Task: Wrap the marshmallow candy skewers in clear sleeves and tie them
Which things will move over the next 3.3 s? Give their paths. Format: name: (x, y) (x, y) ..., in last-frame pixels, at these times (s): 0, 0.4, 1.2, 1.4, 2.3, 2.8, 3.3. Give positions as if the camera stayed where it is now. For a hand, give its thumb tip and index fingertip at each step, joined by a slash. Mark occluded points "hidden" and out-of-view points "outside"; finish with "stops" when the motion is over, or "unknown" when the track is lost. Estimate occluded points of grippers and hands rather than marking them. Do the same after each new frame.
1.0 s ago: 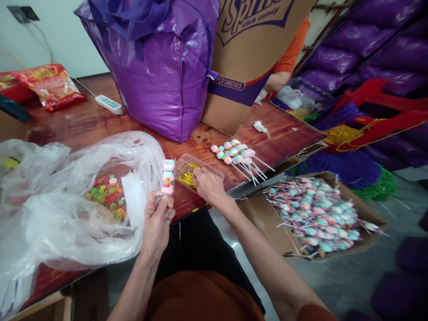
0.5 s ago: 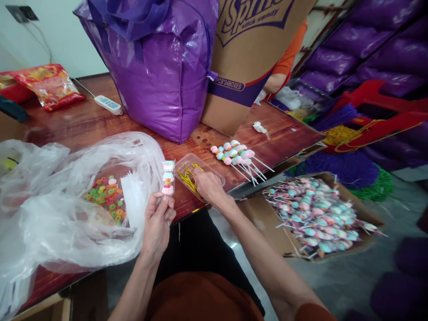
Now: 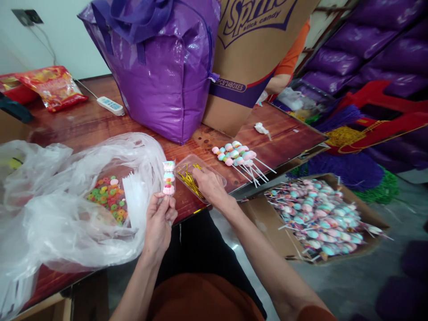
sleeved marshmallow skewer: (169, 178) (168, 177) (189, 184) (189, 191) (244, 217) (243, 228) (259, 210)
gold twist tie: hidden (196, 174) (186, 206) (189, 215) (242, 237) (253, 233) (265, 236)
left hand: (172, 197)/(166, 198) (172, 195)/(167, 196) (185, 201)/(178, 206) (192, 210)/(183, 212) (239, 233)/(236, 231) (250, 213)/(252, 226) (270, 229)/(258, 229)
right hand: (197, 176)/(193, 175) (201, 177)/(197, 182) (190, 203)/(191, 210) (194, 211)/(198, 218) (247, 238)/(237, 234) (256, 231)/(253, 234) (269, 236)/(262, 245)

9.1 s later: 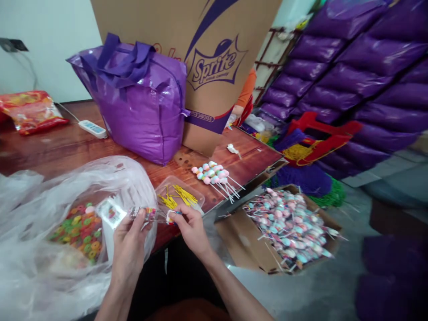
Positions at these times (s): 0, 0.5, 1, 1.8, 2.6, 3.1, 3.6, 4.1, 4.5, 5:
clear printed sleeve: (151, 214) (155, 205) (137, 201) (124, 217) (122, 216) (114, 217) (91, 217) (123, 204) (132, 203) (131, 201)
pastel marshmallow skewer: (202, 176) (204, 177) (183, 189) (141, 220) (116, 217) (105, 217) (86, 218) (117, 205) (127, 205) (125, 202)
gold twist tie: hidden hidden hidden hidden hidden hidden hidden hidden (170, 185) (135, 215)
left hand: (148, 211)/(142, 212) (144, 201)/(141, 206) (124, 202)/(126, 207) (108, 210)/(110, 216) (121, 213)/(124, 214) (128, 222)/(130, 219) (109, 231)/(115, 219) (127, 224)/(124, 230) (134, 220)/(134, 224) (136, 218)/(130, 221)
right hand: (170, 212)/(171, 222) (214, 189)/(213, 186) (206, 200)/(202, 202) (173, 218)/(169, 223) (148, 230)/(140, 233) (138, 234)/(138, 247) (130, 231)/(133, 245) (174, 193)/(171, 193) (172, 186)/(173, 188) (144, 210)/(147, 210)

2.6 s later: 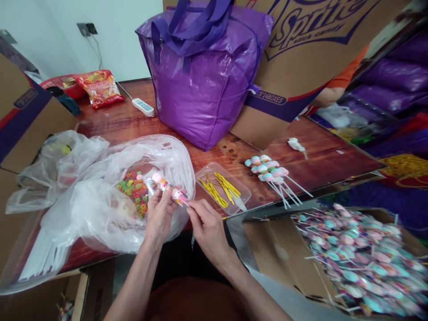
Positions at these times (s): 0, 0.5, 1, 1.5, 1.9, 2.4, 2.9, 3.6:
clear printed sleeve: (171, 189) (164, 188) (149, 183) (174, 179) (181, 180) (181, 178) (185, 179) (189, 183)
pastel marshmallow skewer: (171, 189) (162, 186) (151, 183) (175, 178) (182, 180) (180, 177) (185, 179) (189, 183)
gold twist tie: hidden hidden hidden hidden (216, 171) (183, 192) (181, 195) (182, 202)
left hand: (172, 187)/(171, 188) (177, 196)/(176, 194) (165, 200)/(167, 191) (178, 198)/(172, 202) (184, 196)/(180, 199) (185, 194)/(177, 195) (183, 194)/(180, 200) (185, 201)/(184, 200)
right hand: (193, 209)/(185, 209) (183, 209)/(182, 220) (177, 204)/(178, 218) (216, 180)/(211, 179) (218, 172)/(218, 175) (192, 190)/(194, 190) (187, 196)/(189, 202) (186, 201)/(185, 202)

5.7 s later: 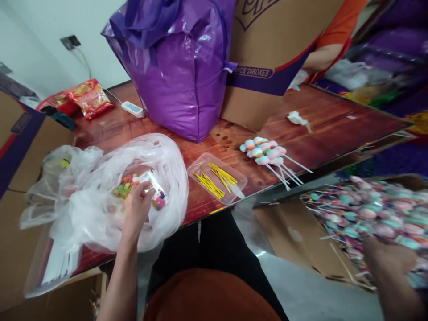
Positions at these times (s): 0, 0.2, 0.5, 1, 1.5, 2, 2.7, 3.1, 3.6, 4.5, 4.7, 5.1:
clear printed sleeve: (144, 185) (148, 186) (148, 186) (182, 199) (182, 201) (196, 196) (163, 187) (165, 187) (163, 188) (169, 194) (173, 197) (168, 196)
pastel marshmallow skewer: hidden hidden hidden (243, 161) (243, 161) (243, 161) (242, 160) (194, 192) (194, 194) (172, 197) (170, 195) (164, 195)
left hand: (157, 189)/(156, 186) (157, 189)/(156, 191) (153, 185)/(153, 188) (175, 197)/(185, 202) (187, 194)/(183, 200) (180, 190)/(177, 195) (148, 181)/(150, 188) (147, 182)/(150, 188) (148, 184)/(150, 188) (165, 188)/(167, 189) (170, 190)/(175, 191) (170, 195)/(174, 193)

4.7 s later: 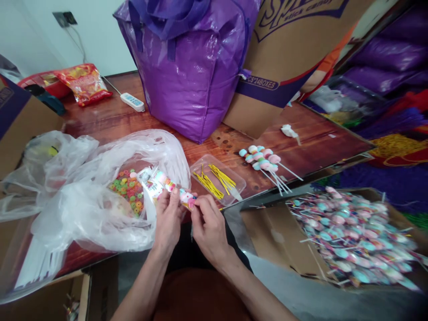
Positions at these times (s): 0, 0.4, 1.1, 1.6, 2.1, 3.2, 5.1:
clear printed sleeve: (178, 193) (172, 193) (153, 179) (169, 179) (176, 177) (179, 182) (189, 180)
pastel marshmallow skewer: (177, 192) (169, 191) (153, 179) (169, 179) (176, 177) (178, 182) (194, 181)
gold twist tie: hidden hidden hidden hidden (181, 198) (175, 204) (189, 211)
left hand: (178, 187)/(180, 188) (177, 191)/(178, 190) (165, 197)/(170, 190) (173, 195)/(170, 203) (178, 192)/(176, 196) (173, 200)/(173, 205) unknown
right hand: (198, 206)/(191, 210) (192, 210)/(192, 221) (198, 192)/(196, 200) (219, 180)/(215, 178) (191, 197)/(189, 202) (182, 199)/(183, 206) (189, 208)/(187, 214)

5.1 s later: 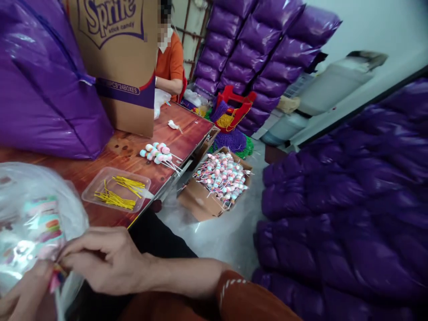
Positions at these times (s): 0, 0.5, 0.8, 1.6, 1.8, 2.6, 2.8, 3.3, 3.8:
clear printed sleeve: hidden hidden (11, 266) (66, 245) (82, 235) (65, 245) (58, 249) (57, 239) (24, 246)
bunch of marshmallow skewers: (158, 153) (158, 153) (158, 153) (158, 153) (158, 153) (153, 154) (149, 155) (131, 168) (126, 173)
clear tray of gold twist ties: (117, 190) (117, 190) (117, 190) (117, 190) (117, 190) (117, 190) (117, 190) (117, 190) (100, 205)

